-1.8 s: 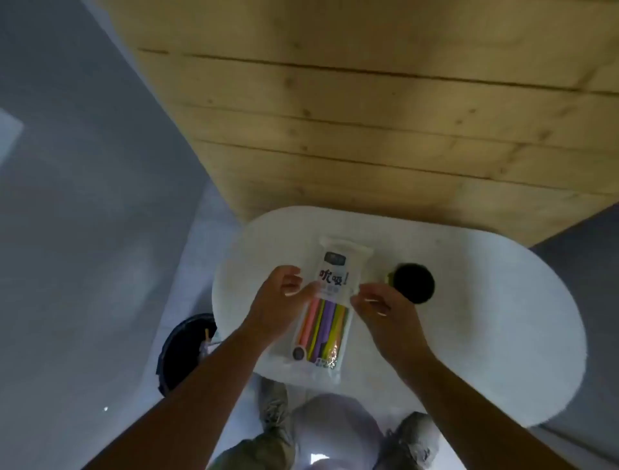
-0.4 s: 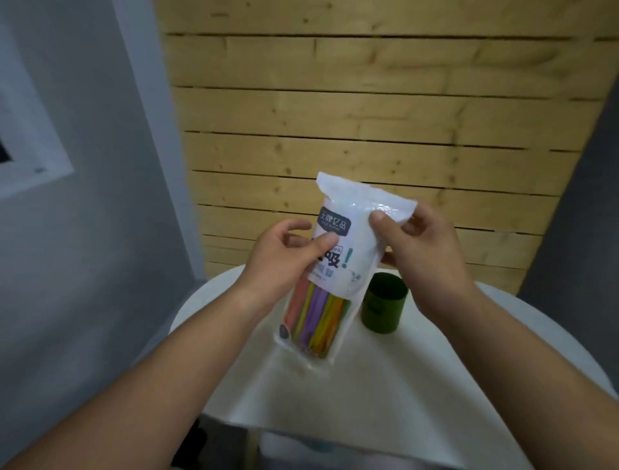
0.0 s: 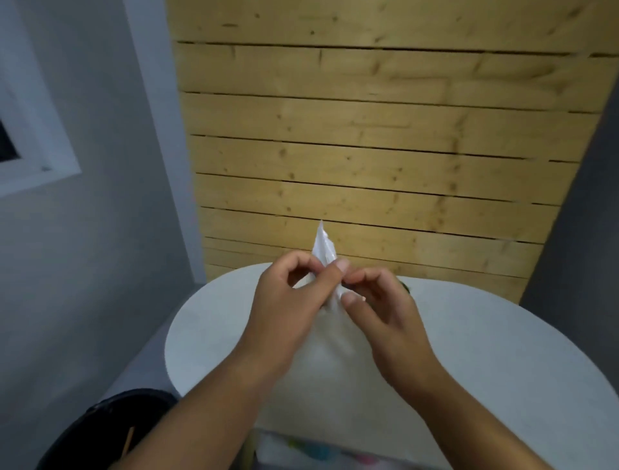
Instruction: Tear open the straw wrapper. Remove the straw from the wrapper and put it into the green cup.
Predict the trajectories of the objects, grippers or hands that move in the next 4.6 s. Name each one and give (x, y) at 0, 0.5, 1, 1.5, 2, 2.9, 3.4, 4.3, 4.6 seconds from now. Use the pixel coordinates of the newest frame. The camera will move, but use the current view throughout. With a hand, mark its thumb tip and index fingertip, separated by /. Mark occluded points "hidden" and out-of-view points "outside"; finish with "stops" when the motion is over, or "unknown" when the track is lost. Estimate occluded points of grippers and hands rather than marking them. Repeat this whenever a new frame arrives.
white plastic straw packet: (327, 260) (322, 282) (328, 290) (328, 293) (333, 294) (285, 274) (294, 266) (262, 278) (251, 280)
left hand: (346, 263)/(328, 279) (319, 289)/(321, 293) (325, 293)/(333, 295) (307, 282)/(316, 291) (314, 288)/(311, 294) (302, 255)/(313, 252) (338, 280)/(336, 257) (302, 276)/(302, 267) (289, 272)/(289, 267)
right hand: (344, 291)/(345, 286) (321, 306)/(324, 303) (331, 299)/(328, 306) (347, 295)/(339, 303) (357, 280)/(357, 289) (393, 285)/(370, 289) (395, 294)/(367, 296) (376, 286)/(375, 283) (395, 278)/(394, 273)

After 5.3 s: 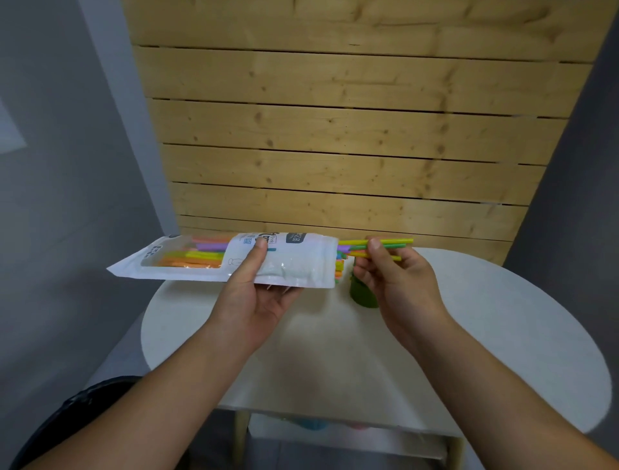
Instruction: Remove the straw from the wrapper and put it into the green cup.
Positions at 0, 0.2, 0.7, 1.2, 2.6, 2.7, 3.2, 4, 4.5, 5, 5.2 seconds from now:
white plastic straw packet: (234, 259) (238, 260) (219, 256) (224, 258) (254, 265) (254, 265) (245, 265) (256, 251) (254, 245) (241, 260) (242, 261)
bunch of yellow, green and pink straws: (371, 246) (363, 255) (363, 244) (377, 244) (472, 226) (454, 227) (418, 240) (421, 234) stops
bunch of purple, blue, green and red straws: hidden hidden hidden hidden hidden hidden hidden hidden (372, 280) (367, 254) (376, 254)
left hand: (274, 239)/(276, 241) (276, 237)/(278, 241) (267, 241)/(262, 239) (272, 244)/(266, 238) (299, 254)/(293, 251) (300, 255)/(294, 251) (291, 255)/(287, 250) (304, 249)/(298, 239) (303, 249)/(295, 238) (289, 248)/(284, 245) (290, 247)/(285, 244)
right hand: (372, 239)/(364, 243) (352, 253)/(347, 251) (379, 238)/(371, 237) (363, 238)/(362, 245) (473, 213)/(466, 221) (452, 212)/(447, 220) (399, 235)/(407, 243) (388, 246)/(368, 270) (365, 264)/(363, 270) (387, 241)/(384, 250) (368, 252)/(358, 262)

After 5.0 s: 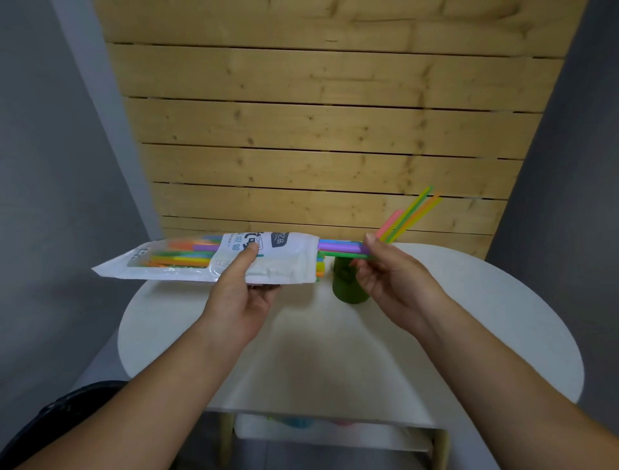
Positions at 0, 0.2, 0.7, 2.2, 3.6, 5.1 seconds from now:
white plastic straw packet: (217, 258) (218, 259) (220, 262) (224, 263) (229, 264) (229, 262)
bunch of purple, blue, green and red straws: (343, 249) (351, 248) (361, 248) (440, 239) (429, 232) (382, 231)
left hand: (266, 244)/(261, 242) (266, 244)/(262, 241) (267, 247)/(261, 246) (273, 249)/(266, 248) (278, 253)/(271, 250) (275, 251)/(269, 245)
right hand: (363, 236)/(360, 244) (342, 246)/(335, 258) (369, 235)/(361, 244) (468, 220)/(464, 231) (448, 206)/(443, 222) (387, 231)/(405, 235)

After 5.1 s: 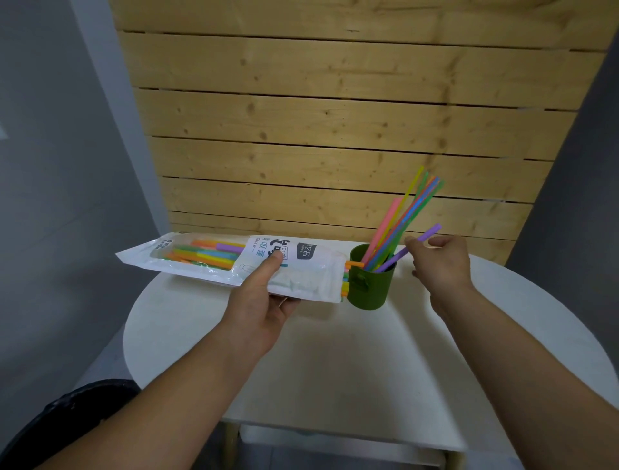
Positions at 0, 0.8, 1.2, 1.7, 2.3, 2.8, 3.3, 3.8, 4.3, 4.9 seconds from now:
white plastic straw packet: (240, 264) (237, 246) (228, 254) (237, 258) (216, 263) (241, 265) (242, 265) (250, 237) (247, 235) (226, 258)
bunch of purple, blue, green and red straws: (402, 235) (416, 222) stops
bunch of orange and yellow straws: hidden (375, 273) (374, 258) (396, 260) (446, 247) (467, 246) (437, 242) (454, 253) stops
bunch of purple, pink and red straws: hidden hidden hidden hidden hidden hidden hidden hidden (369, 295) (359, 262)
left hand: (288, 254)/(282, 247) (291, 244)/(282, 232) (279, 243)/(272, 236) (288, 246)/(280, 241) (268, 247)/(261, 247) (293, 255)/(285, 251) (293, 255)/(286, 250) (305, 249)/(297, 235) (303, 250)/(293, 235) (279, 246)/(275, 241)
right hand: (407, 235)/(426, 240) (361, 264)/(355, 271) (382, 243)/(370, 257) (375, 247)/(367, 252) (467, 232)/(458, 236) (471, 227)/(458, 233) (417, 242)/(437, 244) (383, 263)/(346, 280) (373, 272)/(347, 278) (379, 261)/(373, 261)

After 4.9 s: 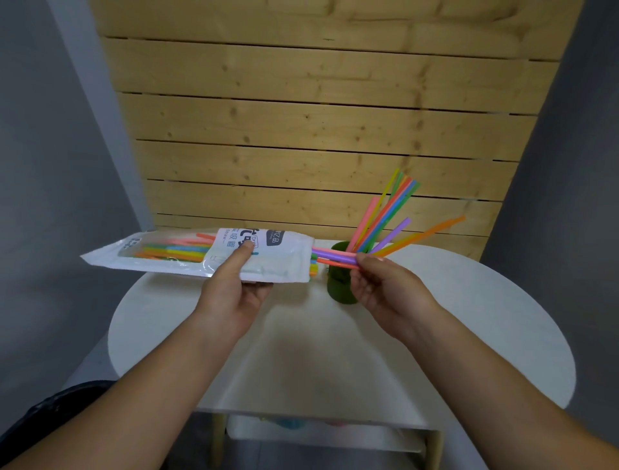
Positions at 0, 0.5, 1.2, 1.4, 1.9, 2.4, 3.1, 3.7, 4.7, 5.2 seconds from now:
white plastic straw packet: (209, 255) (215, 256) (222, 259) (214, 259) (209, 264) (215, 261) (220, 261) (221, 261) (244, 230) (220, 240)
bunch of purple, pink and red straws: (336, 257) (349, 259) (360, 251) (372, 244) (434, 235) (436, 226) (390, 232) (375, 230) (366, 223) (366, 223)
left hand: (260, 243)/(256, 239) (264, 244)/(259, 240) (270, 247)/(263, 245) (262, 246)/(256, 245) (259, 251)/(254, 249) (266, 248)/(259, 247) (269, 251)/(263, 248) (268, 251)/(264, 247) (295, 245)/(287, 229) (271, 242)/(266, 232)
right hand: (353, 255)/(349, 256) (332, 248)/(324, 256) (353, 241)/(348, 244) (385, 233)/(376, 238) (457, 220)/(446, 228) (455, 203)/(451, 213) (383, 223)/(384, 228) (369, 225)/(369, 225) (361, 254)/(331, 253) (332, 269)/(328, 271)

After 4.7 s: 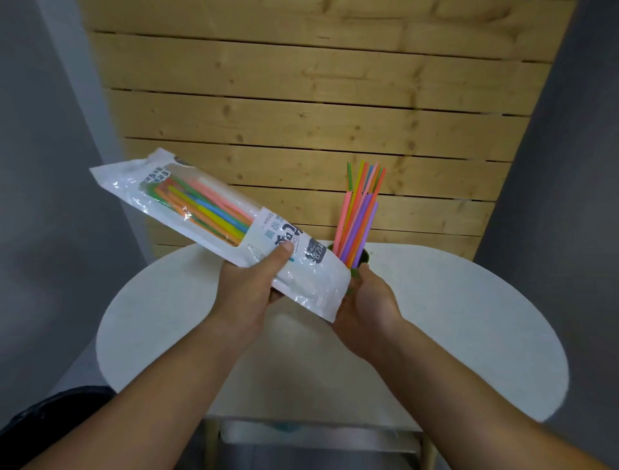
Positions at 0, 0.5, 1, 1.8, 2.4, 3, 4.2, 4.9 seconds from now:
white plastic straw packet: (238, 231) (212, 241) (203, 252) (207, 257) (199, 260) (217, 262) (225, 244) (241, 229)
bunch of orange, pink and green straws: hidden (328, 273) (334, 255) (358, 249) (418, 228) (408, 230) (389, 228) (389, 228)
left hand: (290, 246)/(282, 230) (266, 243)/(260, 233) (255, 240)/(251, 236) (257, 244)/(252, 241) (249, 246)/(244, 245) (265, 253)/(263, 249) (276, 246)/(271, 236) (291, 250)/(285, 237)
right hand: (357, 255)/(326, 254) (327, 270)/(324, 273) (352, 240)/(337, 249) (354, 237)/(344, 245) (449, 212)/(441, 221) (421, 202)/(414, 219) (363, 258)/(337, 278) (348, 267)/(324, 268)

